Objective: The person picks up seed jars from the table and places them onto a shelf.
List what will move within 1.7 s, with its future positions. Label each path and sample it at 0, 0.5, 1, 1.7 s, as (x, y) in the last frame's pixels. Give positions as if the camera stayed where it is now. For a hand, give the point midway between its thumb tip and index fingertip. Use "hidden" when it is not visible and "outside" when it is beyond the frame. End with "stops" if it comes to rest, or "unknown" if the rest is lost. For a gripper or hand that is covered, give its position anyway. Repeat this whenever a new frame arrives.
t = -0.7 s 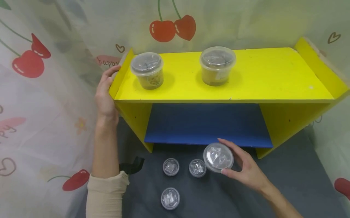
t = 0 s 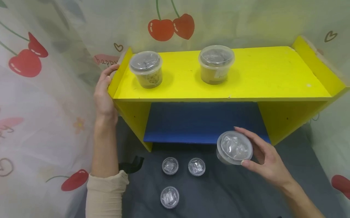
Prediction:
large clear lidded seed jar: (234, 148) (251, 139) (268, 127) (290, 108)
right hand: (237, 144) (255, 135) (271, 123) (291, 105)

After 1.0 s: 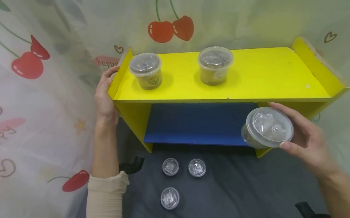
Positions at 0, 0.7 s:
large clear lidded seed jar: (267, 128) (289, 109)
right hand: (270, 123) (290, 106)

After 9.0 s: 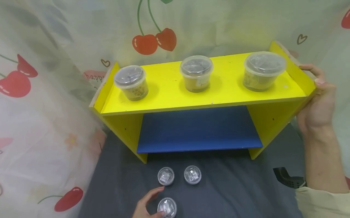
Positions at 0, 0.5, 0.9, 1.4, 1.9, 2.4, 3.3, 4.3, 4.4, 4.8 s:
small clear lidded seed jar: (167, 208) (167, 208) (167, 208) (167, 208) (166, 202) (163, 196) (162, 181) (154, 156) (154, 154) (154, 147)
left hand: (165, 197) (168, 201) (170, 203) (170, 202) (169, 196) (166, 190) (162, 176) (154, 154) (153, 152) (153, 144)

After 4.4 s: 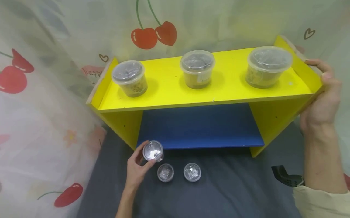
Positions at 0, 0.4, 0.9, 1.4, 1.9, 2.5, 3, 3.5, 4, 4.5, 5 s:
small clear lidded seed jar: (153, 152) (154, 144) (152, 138) stops
left hand: (153, 150) (153, 142) (151, 136) (152, 135) (152, 135) (147, 145) (150, 153) (160, 159) (167, 167) stops

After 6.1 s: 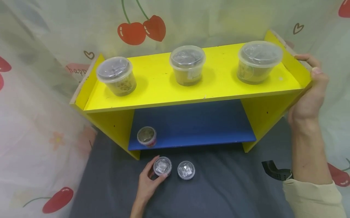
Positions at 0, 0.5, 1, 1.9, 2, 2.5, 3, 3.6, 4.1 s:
small clear lidded seed jar: (162, 167) (165, 165) (167, 163) (171, 152) (172, 151) (177, 144) (180, 138) (182, 135) (184, 134)
left hand: (163, 162) (165, 161) (167, 159) (169, 151) (171, 150) (176, 143) (179, 137) (180, 134) (183, 133)

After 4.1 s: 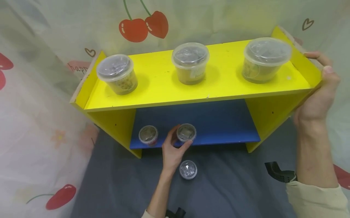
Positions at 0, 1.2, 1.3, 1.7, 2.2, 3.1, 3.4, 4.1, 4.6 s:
left hand: (185, 132) (181, 136) (181, 138) (177, 144) (178, 152) (184, 164) (187, 166) (189, 167) (191, 166)

